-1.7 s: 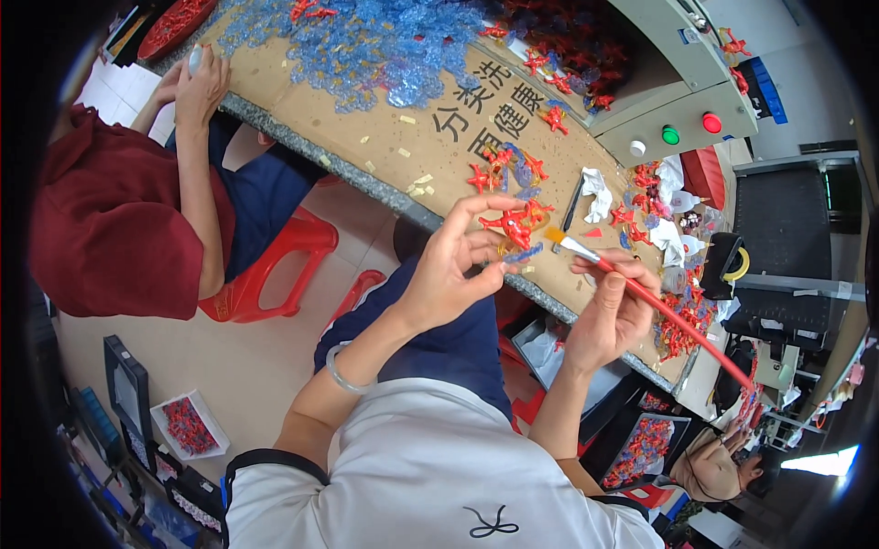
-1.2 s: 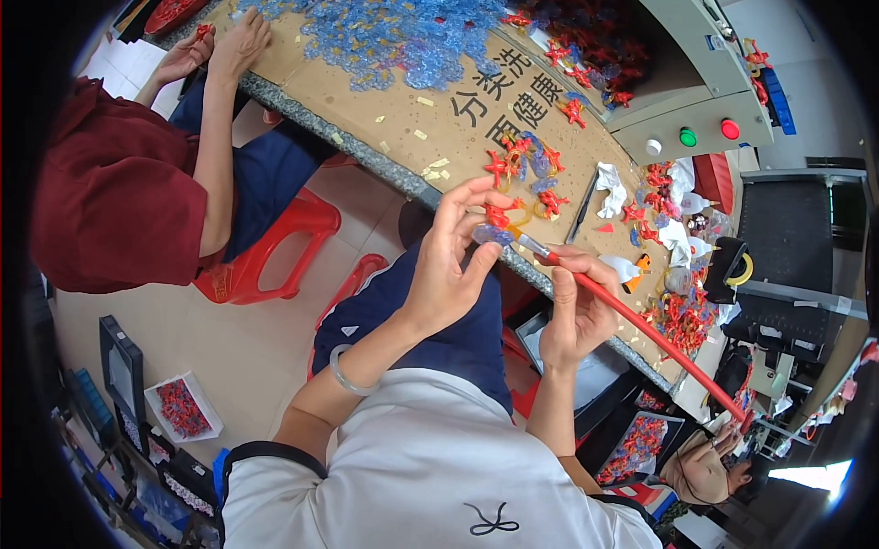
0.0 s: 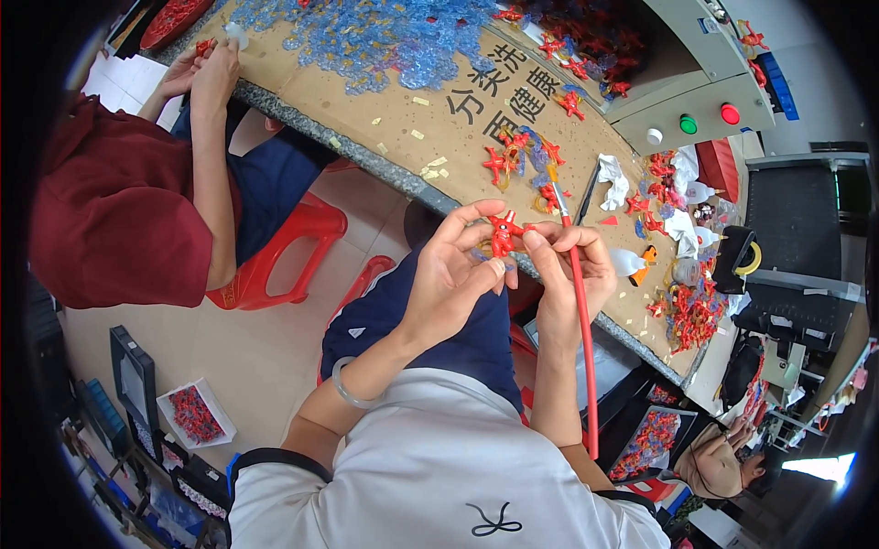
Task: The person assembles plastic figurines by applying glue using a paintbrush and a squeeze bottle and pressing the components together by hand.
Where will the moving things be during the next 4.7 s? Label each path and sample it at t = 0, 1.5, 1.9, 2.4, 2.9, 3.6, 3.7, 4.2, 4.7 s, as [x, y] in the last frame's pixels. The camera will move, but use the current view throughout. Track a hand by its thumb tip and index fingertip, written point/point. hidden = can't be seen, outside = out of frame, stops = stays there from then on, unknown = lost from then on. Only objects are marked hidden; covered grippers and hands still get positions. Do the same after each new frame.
red-handled paintbrush: [582, 305] [616, 357] [610, 353] [590, 319] [570, 323] [652, 316] [658, 314] [664, 315] [761, 316]
red figurine with amber and blue base: [496, 165] [503, 155] [495, 162] [524, 250] [529, 239] [503, 250] [503, 253] [514, 266] [518, 257]
left hand: [504, 264]/[500, 204] [506, 154]/[512, 125] [500, 177]/[496, 152] [526, 268]/[524, 235] [532, 263]/[525, 216] [496, 268]/[501, 217] [496, 271]/[501, 216] [503, 286]/[518, 231] [514, 268]/[522, 219]
right hand: [532, 239]/[554, 241] [588, 300]/[598, 304] [579, 295]/[587, 298] [552, 255]/[566, 235] [531, 267]/[551, 252] [557, 297]/[555, 286] [567, 293]/[561, 286] [569, 294]/[564, 292] [730, 286]/[732, 288]

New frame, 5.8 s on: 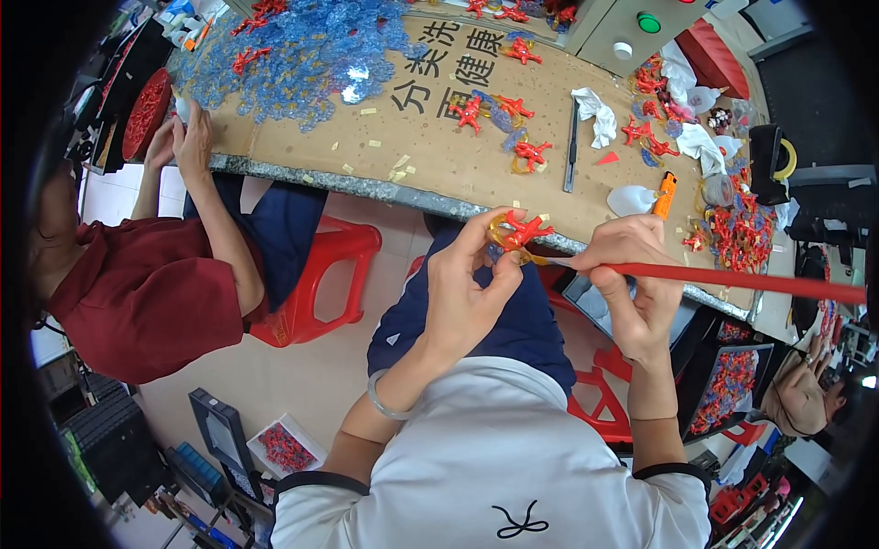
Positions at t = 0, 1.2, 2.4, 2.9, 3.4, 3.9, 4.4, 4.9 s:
red-handled paintbrush: [694, 274] [661, 246] [609, 254] [610, 305] [614, 288] [625, 270] [675, 291] [693, 286]
red figurine with amber and blue base: [519, 235] [496, 223] [555, 260] [517, 253] [512, 233] [512, 222] [502, 197] [523, 220]
left hand: [513, 256]/[512, 210] [498, 241]/[489, 194] [523, 270]/[554, 216] [517, 276]/[520, 231] [506, 250]/[513, 208] [494, 234]/[513, 204] [492, 221]/[490, 181] [514, 242]/[511, 201]
right hand: [578, 272]/[583, 261] [581, 253]/[567, 239] [577, 236]/[565, 213] [538, 249]/[529, 232] [543, 226]/[544, 208] [553, 211]/[549, 183] [569, 259]/[569, 229] [603, 246]/[598, 243]

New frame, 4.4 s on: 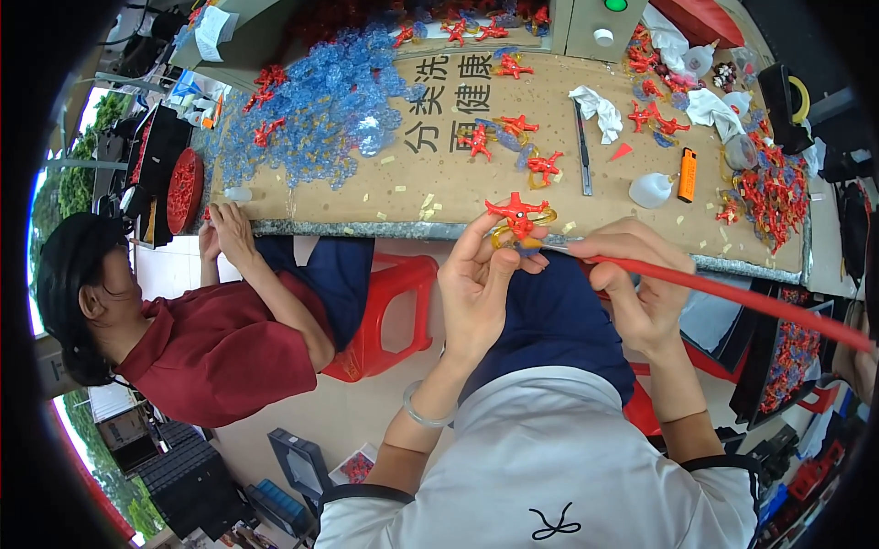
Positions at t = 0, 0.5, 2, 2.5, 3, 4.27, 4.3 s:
red-handled paintbrush: [694, 284] [711, 275] [690, 143] [734, 195] [733, 239] [688, 287] [686, 288]
red figurine with amber and blue base: [519, 222] [543, 239] [562, 261] [561, 252] [535, 237] [511, 241] [510, 240]
left hand: [512, 248]/[508, 208] [536, 263]/[531, 223] [522, 248]/[559, 254] [546, 263]/[553, 232] [544, 269]/[526, 218] [538, 268]/[501, 218] [538, 269]/[502, 219]
right hand: [584, 271]/[580, 242] [614, 253]/[609, 251] [618, 189]/[613, 206] [664, 186]/[642, 190] [610, 267]/[615, 243] [576, 267]/[578, 258] [570, 272]/[573, 263]

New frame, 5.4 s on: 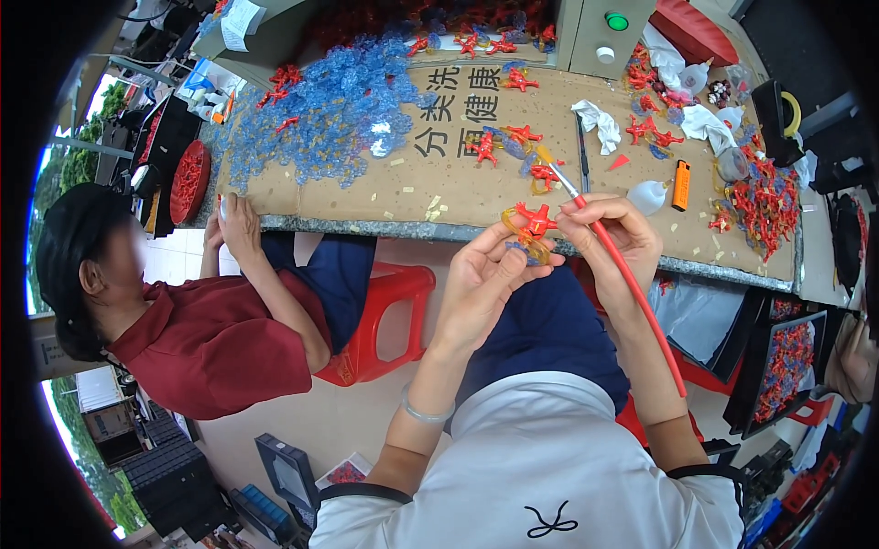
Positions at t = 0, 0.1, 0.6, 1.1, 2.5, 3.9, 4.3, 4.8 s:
red-handled paintbrush: [624, 269] [628, 261] [690, 248] [706, 254] [626, 257] [612, 293] [610, 300] [619, 296]
red figurine with amber and blue base: [532, 231] [533, 231] [520, 228] [521, 236] [529, 258] [524, 276] [518, 268] [519, 271]
left hand: [523, 248]/[532, 215] [526, 251]/[535, 217] [530, 259]/[519, 217] [535, 266]/[524, 227] [528, 268]/[507, 236] [501, 253]/[513, 258] [484, 246]/[504, 254] [482, 249]/[504, 259]
right hand: [573, 224]/[577, 209] [581, 216]/[582, 200] [595, 244]/[590, 239] [594, 242]/[590, 239] [543, 232]/[581, 232] [531, 263]/[560, 256] [544, 256]/[581, 263] [548, 255]/[587, 260]

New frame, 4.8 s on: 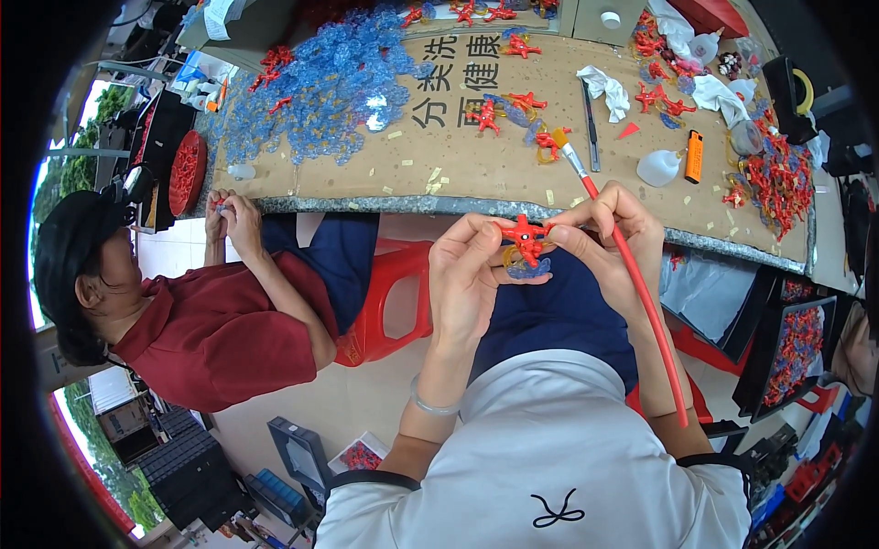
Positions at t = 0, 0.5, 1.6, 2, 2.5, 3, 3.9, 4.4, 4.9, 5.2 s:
red-handled paintbrush: [635, 272] [638, 275] [711, 354] [811, 399] [813, 350] [726, 300] [650, 258] [641, 264] stops
red figurine with amber and blue base: [526, 244] [531, 228] [648, 319] hidden hidden hidden hidden hidden hidden hidden
red figurine with amber and blue base: [485, 117] [485, 117] hidden hidden [487, 114] [470, 112] [524, 211] [544, 256] [547, 267] [547, 268]
left hand: [486, 221]/[510, 231] [509, 222]/[515, 206] [611, 324]/[613, 237] [567, 161]/[556, 127] [494, 125]/[494, 92] [474, 126]/[459, 94] [538, 219]/[516, 205] [519, 215]/[553, 233] [518, 223]/[556, 224] [515, 225]/[555, 218]
right hand: [558, 227]/[600, 232] [559, 217]/[605, 225] [655, 297]/[684, 303] [832, 380]/[825, 397] [825, 369]/[808, 359] [717, 305]/[701, 307] [591, 214]/[601, 188] [555, 232]/[589, 224] [548, 231]/[588, 228] [552, 230]/[579, 230]

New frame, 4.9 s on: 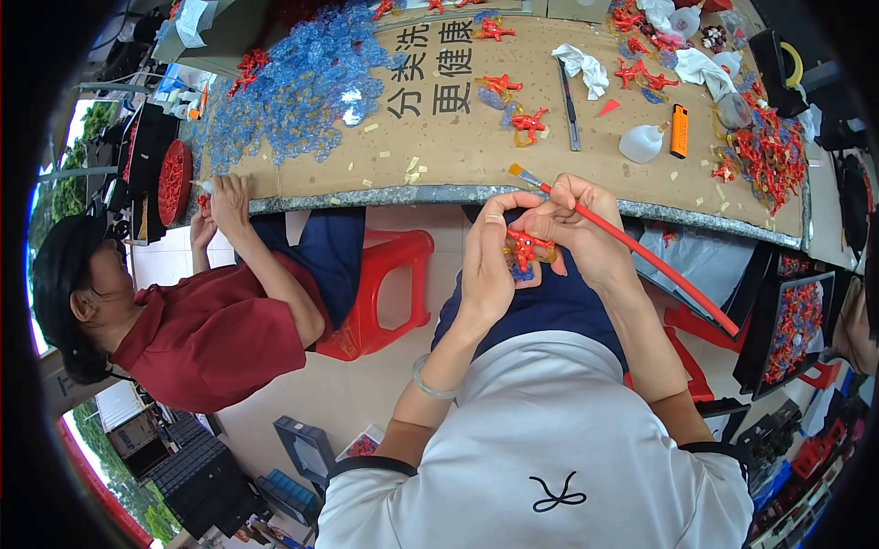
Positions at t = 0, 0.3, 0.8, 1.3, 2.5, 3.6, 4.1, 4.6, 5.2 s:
red-handled paintbrush: [632, 244] [627, 245] [680, 242] [707, 200] [550, 229] [566, 247] [568, 247] stops
red figurine with amber and blue base: [526, 251] [525, 252] [520, 259] [507, 253] [480, 228] [484, 234] [482, 232] [485, 230] [492, 230]
left hand: [495, 208]/[535, 207] [490, 210]/[532, 200] [487, 215]/[522, 203] [468, 206]/[513, 193] [443, 209]/[469, 183] [445, 213]/[472, 188] [445, 212]/[471, 188] [450, 211]/[476, 184] [461, 210]/[486, 187]
right hand: [526, 214]/[567, 209] [529, 213]/[557, 211] [580, 246]/[564, 240] [615, 179]/[597, 185] [498, 232]/[502, 212] [504, 234]/[505, 219] [505, 232]/[506, 217] [506, 231]/[508, 218] [512, 230]/[515, 217]

